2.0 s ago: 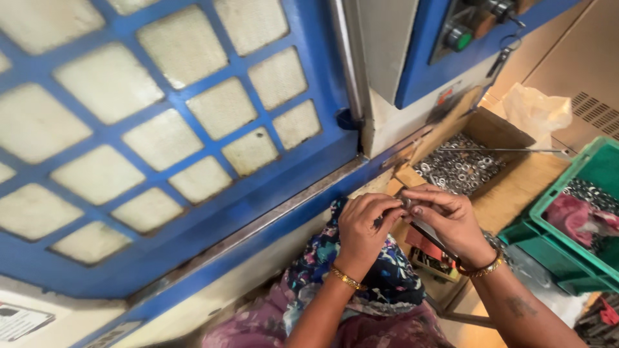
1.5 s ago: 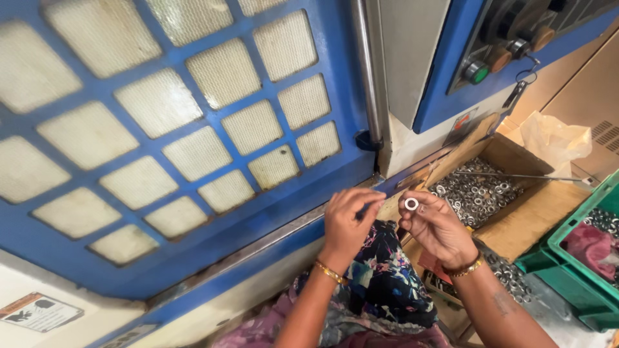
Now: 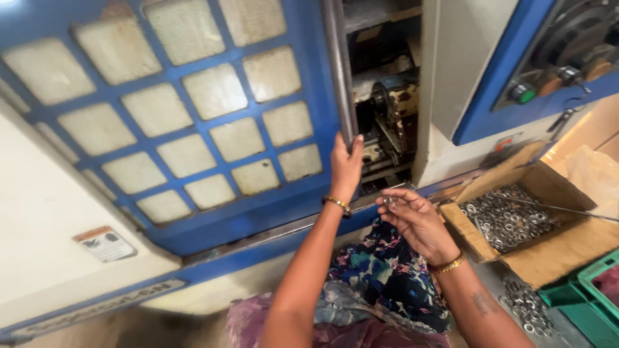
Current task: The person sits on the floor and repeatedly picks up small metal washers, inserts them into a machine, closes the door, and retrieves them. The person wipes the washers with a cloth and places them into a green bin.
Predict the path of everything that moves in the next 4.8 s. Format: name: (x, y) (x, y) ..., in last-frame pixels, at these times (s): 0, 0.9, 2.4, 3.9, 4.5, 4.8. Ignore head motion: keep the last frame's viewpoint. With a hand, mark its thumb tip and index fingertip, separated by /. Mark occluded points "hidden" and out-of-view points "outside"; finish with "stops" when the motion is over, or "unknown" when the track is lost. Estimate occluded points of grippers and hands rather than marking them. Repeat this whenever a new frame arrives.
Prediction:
blue sliding machine door: (169, 111) (134, 166) (141, 164) (141, 164) (144, 159) (147, 159)
small metal washer: (390, 202) hidden hidden hidden hidden (219, 171)
small metal washer: hidden hidden hidden (218, 151) (187, 193) hidden
left hand: (361, 137)/(356, 138) (192, 191)/(192, 202) (176, 197)/(174, 205) (177, 195)/(177, 202) (187, 192)/(184, 194) (187, 192)/(188, 196)
right hand: (393, 204)/(386, 191) (258, 176)/(252, 175) (217, 154)/(222, 155) (220, 149)/(221, 153) (197, 191)/(187, 194) (216, 173)/(208, 168)

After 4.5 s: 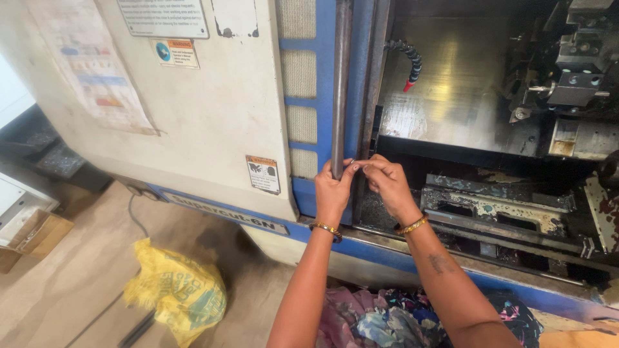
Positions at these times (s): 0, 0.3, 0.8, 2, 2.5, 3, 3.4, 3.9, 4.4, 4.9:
small metal washer: hidden (397, 162) (406, 165) (386, 135) (383, 135) (383, 138) (381, 140) hidden hidden hidden
right hand: (366, 169)/(355, 166) (393, 162)/(387, 152) (408, 166)/(406, 156) (387, 142)/(388, 132) (382, 138)/(382, 130) (382, 139)/(384, 133) (381, 139)/(382, 134) (379, 158)/(380, 137) (381, 164)/(381, 138) (381, 167)/(378, 139)

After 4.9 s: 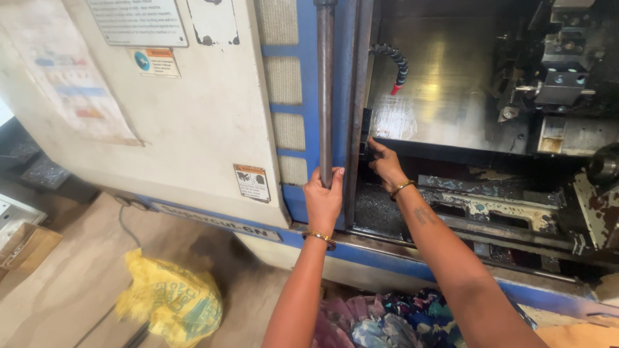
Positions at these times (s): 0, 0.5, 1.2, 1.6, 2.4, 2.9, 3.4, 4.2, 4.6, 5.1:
blue sliding machine door: (304, 111) (300, 110) (296, 98) (335, 80) (381, 90) (354, 85) (420, 92) (478, 96) (473, 91) (469, 84)
left hand: (342, 169)/(338, 171) (339, 171)/(335, 174) (344, 165)/(337, 168) (419, 181)/(411, 186) (500, 199)/(490, 202) (511, 198)/(500, 200) outside/(602, 226) outside outside outside
right hand: (373, 168)/(369, 140) (367, 165)/(365, 139) (539, 196)/(552, 172) outside outside outside outside outside outside outside

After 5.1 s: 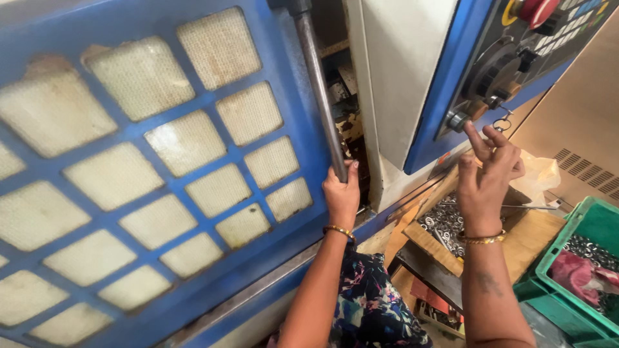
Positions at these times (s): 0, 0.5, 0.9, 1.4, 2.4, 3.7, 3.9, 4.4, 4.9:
blue sliding machine door: (135, 169) (114, 189) (115, 186) (138, 203) (50, 347) stops
small metal washer: hidden hidden (371, 169) (376, 192) (406, 228) (482, 289) (452, 291) hidden hidden
pink and white cloth: (581, 279) (581, 279) (581, 279) (581, 279) (581, 279) (614, 266) (569, 257) (343, 344) (310, 333)
left hand: (356, 163)/(351, 166) (374, 165)/(371, 169) (373, 168)/(371, 170) (364, 166)/(358, 157) (406, 235)/(400, 224) (481, 293)/(478, 286) (451, 291)/(447, 285) (364, 281)/(364, 275) (316, 305)/(322, 287)
right hand: (463, 152)/(480, 128) (395, 182)/(397, 167) (376, 173)/(378, 164) (380, 198)/(382, 190) (413, 230)/(413, 220) outside outside/(617, 229) (398, 344)/(379, 337) (356, 269)/(352, 253)

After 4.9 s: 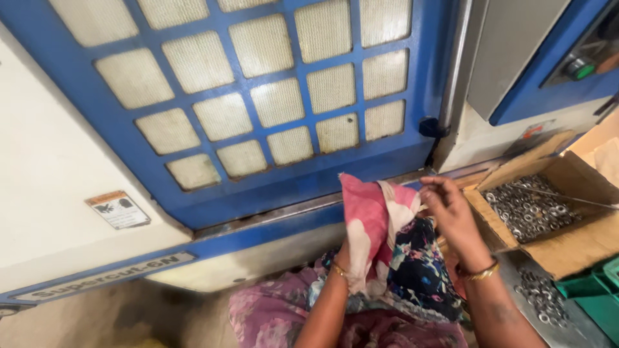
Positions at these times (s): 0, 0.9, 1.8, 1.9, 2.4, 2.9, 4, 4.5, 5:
pink and white cloth: (375, 222) (359, 219) (370, 223) (372, 223) (356, 228) (358, 238) (359, 248) (356, 247) (352, 255)
left hand: (378, 213)/(385, 203) (340, 227)/(340, 209) (359, 219)/(360, 217) (356, 219)/(355, 216) (357, 218)/(352, 207) (358, 217)/(352, 208) (355, 224)/(351, 218) (349, 220)/(347, 212) (342, 221)/(340, 221)
right hand: (424, 193)/(421, 181) (387, 203)/(382, 201) (381, 196)/(377, 201) (385, 194)/(381, 201) (368, 227)/(360, 209) (365, 222)/(358, 213) (361, 230)/(351, 218) (354, 227)/(349, 209) (351, 232)/(347, 216)

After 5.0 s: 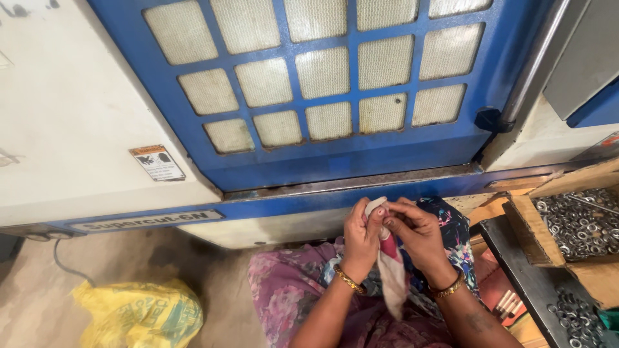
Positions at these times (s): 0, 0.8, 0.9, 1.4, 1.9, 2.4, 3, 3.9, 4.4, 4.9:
small metal washer: hidden hidden hidden hidden hidden hidden (393, 208) (414, 231) (428, 263) (448, 273)
pink and white cloth: (388, 246) (396, 246) (393, 251) (394, 252) (407, 246) (407, 249) (408, 244) (457, 271) (447, 298) (471, 337)
left hand: (381, 209)/(377, 208) (399, 221)/(395, 218) (393, 215)/(384, 224) (398, 214)/(382, 224) (390, 216)/(395, 207) (399, 222)/(393, 211) (390, 213)/(389, 211) (413, 232)/(410, 233) (424, 260)/(426, 260) (447, 277)/(442, 272)
right hand: (386, 222)/(385, 204) (406, 212)/(406, 209) (400, 215)/(400, 210) (403, 211)/(391, 211) (403, 212)/(394, 201) (407, 210)/(396, 202) (415, 205)/(402, 199) (455, 236)/(450, 230) (425, 278)/(427, 266) (453, 287)/(452, 265)

